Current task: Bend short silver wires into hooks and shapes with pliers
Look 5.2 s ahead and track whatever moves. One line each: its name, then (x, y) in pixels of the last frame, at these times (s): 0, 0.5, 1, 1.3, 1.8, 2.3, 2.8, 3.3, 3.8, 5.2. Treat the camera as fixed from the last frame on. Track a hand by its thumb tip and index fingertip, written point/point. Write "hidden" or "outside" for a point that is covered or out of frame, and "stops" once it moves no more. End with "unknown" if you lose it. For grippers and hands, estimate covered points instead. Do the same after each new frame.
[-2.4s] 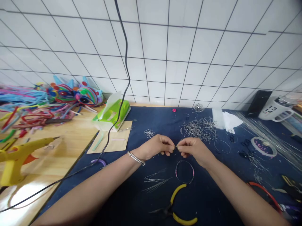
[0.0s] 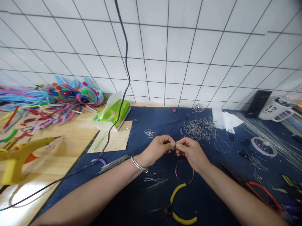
short silver wire: (176, 144) (174, 146) (173, 149) (171, 151) (170, 151) (169, 152) (152, 159) (152, 159) hidden hidden
short silver wire: hidden hidden hidden hidden hidden hidden hidden hidden (157, 170) (166, 158)
small bunch of bent wire hooks: (155, 153) (155, 153) (155, 153) (158, 152) (154, 145) (151, 131) hidden hidden hidden hidden
left hand: (176, 144)/(176, 146) (175, 146)/(174, 148) (158, 147)/(158, 149) (158, 156)/(157, 147) (150, 146)/(154, 146) (147, 129)/(150, 130) (153, 133)/(157, 133) (158, 143)/(160, 145) (158, 164)/(160, 167) (161, 156)/(160, 159)
right hand: (178, 145)/(178, 146) (176, 146)/(176, 147) (175, 148)/(175, 149) (173, 151)/(173, 151) (173, 152)/(173, 153) (173, 152)/(172, 153) (164, 156)/(162, 156) (166, 170)/(167, 173) (168, 169)/(161, 170) (170, 159)/(167, 159)

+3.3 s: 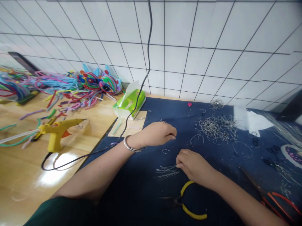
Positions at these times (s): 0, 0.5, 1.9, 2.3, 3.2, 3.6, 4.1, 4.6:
short silver wire: hidden (171, 163) (180, 153) (172, 160) (187, 146) (189, 144) (189, 141) (188, 149)
left hand: (174, 136)/(175, 138) (173, 157)/(175, 160) (176, 149)/(174, 152) (162, 154)/(166, 159) (180, 147)/(179, 150) (180, 147)/(181, 149) (187, 142)/(189, 144) (185, 150)/(187, 150)
right hand: (180, 164)/(180, 167) (181, 163)/(175, 163) (184, 154)/(181, 153) (182, 162)/(178, 161) (189, 149)/(188, 152) (193, 147)/(193, 153) (193, 143)/(190, 144) (194, 152)/(191, 151)

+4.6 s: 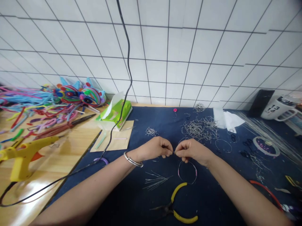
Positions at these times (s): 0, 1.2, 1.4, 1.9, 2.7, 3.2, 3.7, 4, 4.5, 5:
short silver wire: (174, 152) (175, 147) (175, 146) (175, 144) (173, 144) (155, 155) hidden hidden hidden hidden
short silver wire: hidden hidden hidden hidden hidden hidden hidden (164, 171) (159, 164) (169, 158)
left hand: (170, 153)/(173, 154) (175, 150)/(174, 149) (174, 148)/(175, 148) (175, 147)/(175, 148) (172, 147)/(172, 147) (154, 155)/(156, 156) (156, 166)/(159, 166) (162, 174)/(163, 176) (153, 164)/(154, 168) (165, 158)/(168, 160)
right hand: (178, 154)/(177, 154) (178, 147)/(178, 147) (178, 146)/(177, 147) (178, 146)/(178, 145) (176, 145)/(175, 144) (168, 181)/(169, 177) (170, 175)/(172, 177) (172, 169)/(174, 169) (167, 176)/(169, 175) (172, 159)/(173, 161)

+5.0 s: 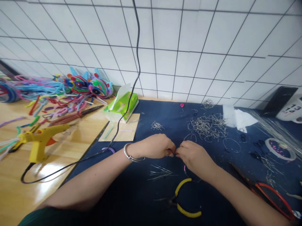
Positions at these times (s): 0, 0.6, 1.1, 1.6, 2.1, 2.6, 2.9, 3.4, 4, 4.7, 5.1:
short silver wire: (175, 154) (180, 145) (182, 146) (180, 150) (180, 147) (181, 141) (182, 141) (182, 140) (181, 139) (163, 149) hidden
left hand: (171, 153)/(174, 156) (174, 146)/(174, 149) (181, 148)/(182, 148) (176, 148)/(180, 151) (177, 146)/(180, 148) (180, 142)/(181, 142) (181, 141)/(181, 142) (182, 141)/(181, 143) (180, 140)/(180, 141) (165, 149)/(165, 149) (168, 162)/(169, 164)
right hand: (178, 154)/(179, 157) (185, 148)/(185, 154) (185, 146)/(184, 147) (184, 152)/(181, 153) (183, 148)/(182, 147) (184, 143)/(182, 143) (185, 141)/(183, 142) (185, 141)/(183, 142) (184, 140)/(182, 140) (171, 176)/(173, 175) (178, 161)/(179, 162)

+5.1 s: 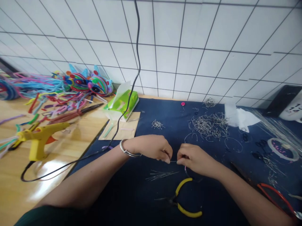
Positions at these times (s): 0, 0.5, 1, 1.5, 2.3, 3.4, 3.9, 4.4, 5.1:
short silver wire: (173, 161) (181, 147) (182, 143) (184, 139) (183, 142) (185, 138) (173, 142) (162, 150) hidden
left hand: (169, 161)/(170, 164) (172, 149)/(173, 153) (174, 145)/(176, 148) (183, 140)/(183, 141) (183, 144)/(182, 143) (185, 139)/(183, 141) (172, 140)/(173, 141) (162, 149)/(165, 150) (167, 166)/(164, 167)
right hand: (179, 161)/(180, 162) (183, 151)/(184, 155) (186, 146)/(184, 150) (187, 141)/(184, 140) (186, 143)/(186, 143) (187, 140)/(187, 141) (179, 148)/(179, 150) (174, 175)/(176, 175) (177, 166)/(179, 167)

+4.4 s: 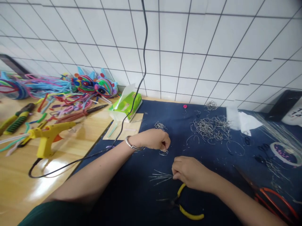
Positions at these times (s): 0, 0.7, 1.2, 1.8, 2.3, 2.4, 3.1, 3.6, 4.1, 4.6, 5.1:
short silver wire: hidden hidden (167, 165) (171, 163) (169, 156) (171, 154) (182, 147) (184, 144) (186, 141) stops
left hand: (165, 150)/(168, 151) (170, 167)/(167, 168) (168, 159)/(168, 163) (168, 166)/(169, 169) (158, 148)/(160, 152) (161, 147)/(163, 152) (175, 148)/(174, 153) (175, 146)/(177, 149) (184, 143)/(186, 144) (186, 143)/(185, 143) (187, 142)/(184, 143)
right hand: (176, 176)/(178, 176) (179, 167)/(181, 168) (179, 162)/(178, 165) (178, 164)/(178, 164) (177, 170)/(181, 169) (178, 160)/(180, 161) (185, 152)/(184, 155) (188, 148)/(186, 151) (189, 143)/(188, 144) stops

